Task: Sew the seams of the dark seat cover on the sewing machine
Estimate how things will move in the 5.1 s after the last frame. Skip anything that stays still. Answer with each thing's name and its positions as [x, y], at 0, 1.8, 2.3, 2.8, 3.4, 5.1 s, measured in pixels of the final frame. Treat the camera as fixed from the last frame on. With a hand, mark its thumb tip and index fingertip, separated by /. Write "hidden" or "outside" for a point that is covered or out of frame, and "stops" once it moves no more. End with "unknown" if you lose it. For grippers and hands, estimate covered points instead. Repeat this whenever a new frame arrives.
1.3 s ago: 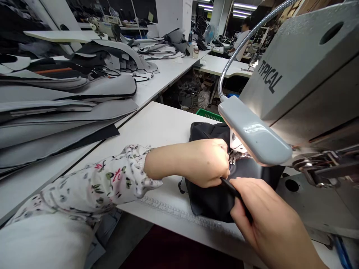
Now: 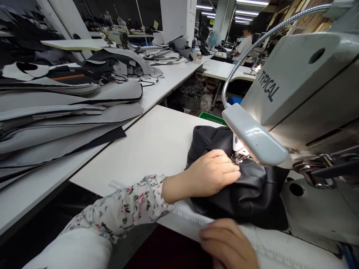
dark seat cover with orange stripe: [240, 187] [247, 186] [240, 186] [240, 189] [239, 173] [216, 146]
left hand: [235, 176]/[236, 178] [237, 170]/[231, 165] [236, 174]/[231, 172] [236, 180]/[230, 182] [231, 176]/[230, 181] [240, 186]/[240, 179]

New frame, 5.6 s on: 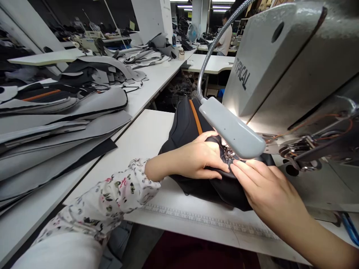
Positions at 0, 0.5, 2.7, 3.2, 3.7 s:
dark seat cover with orange stripe: [208, 146] [206, 148] [212, 155] [213, 161] [212, 157]
left hand: [222, 177]/[228, 175] [224, 175]/[228, 174] [275, 237]/[233, 174] [268, 254]/[233, 180] [258, 229]/[237, 177]
right hand: [245, 176]/[231, 167] [246, 172]/[232, 163] [249, 221]/[230, 202] [247, 212]/[230, 188] [244, 196]/[239, 176]

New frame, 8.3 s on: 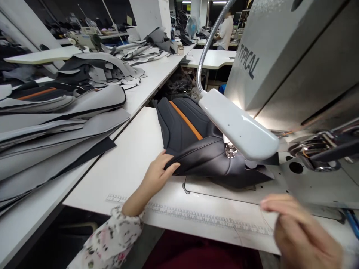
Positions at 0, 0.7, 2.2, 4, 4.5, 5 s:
dark seat cover with orange stripe: [205, 148] [211, 167] [206, 152] [197, 170] [187, 151] [202, 171]
left hand: [179, 162]/[177, 162] [184, 156]/[182, 151] [223, 187]/[232, 175] [243, 235]/[233, 208] [245, 217]/[236, 188] [225, 258]/[227, 205]
right hand: [261, 205]/[257, 199] [230, 227]/[220, 202] [256, 178]/[255, 164] unknown

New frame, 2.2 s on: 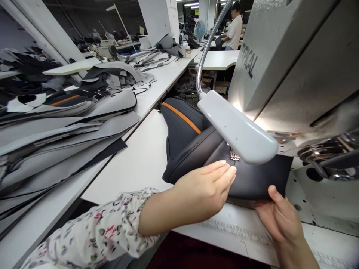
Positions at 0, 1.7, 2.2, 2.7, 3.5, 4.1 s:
dark seat cover with orange stripe: [210, 153] [200, 172] [190, 152] [206, 173] [206, 170] [207, 153]
left hand: [227, 191]/[237, 178] [249, 244]/[238, 214] [250, 225]/[241, 192] [228, 267]/[232, 210] outside/[236, 208] [227, 263]/[238, 185]

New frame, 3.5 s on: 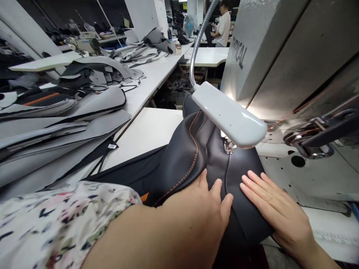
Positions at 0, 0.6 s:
dark seat cover with orange stripe: [202, 164] [201, 147]
left hand: outside/[231, 197] [225, 245]/[232, 175]
right hand: [266, 208]/[244, 189] [266, 181]/[245, 167]

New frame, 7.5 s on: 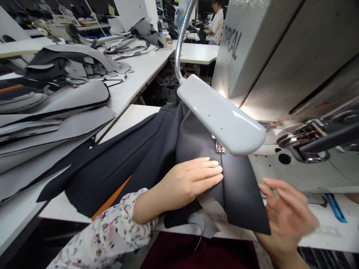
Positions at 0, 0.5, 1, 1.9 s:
dark seat cover with orange stripe: [165, 157] [160, 149] [152, 145] [149, 148]
left hand: [208, 180]/[224, 179] [204, 167]/[219, 170] [198, 153]/[215, 153] [196, 153]/[204, 148]
right hand: [251, 206]/[261, 194] [246, 202]/[232, 193] [244, 180]/[229, 172] [239, 157]/[227, 148]

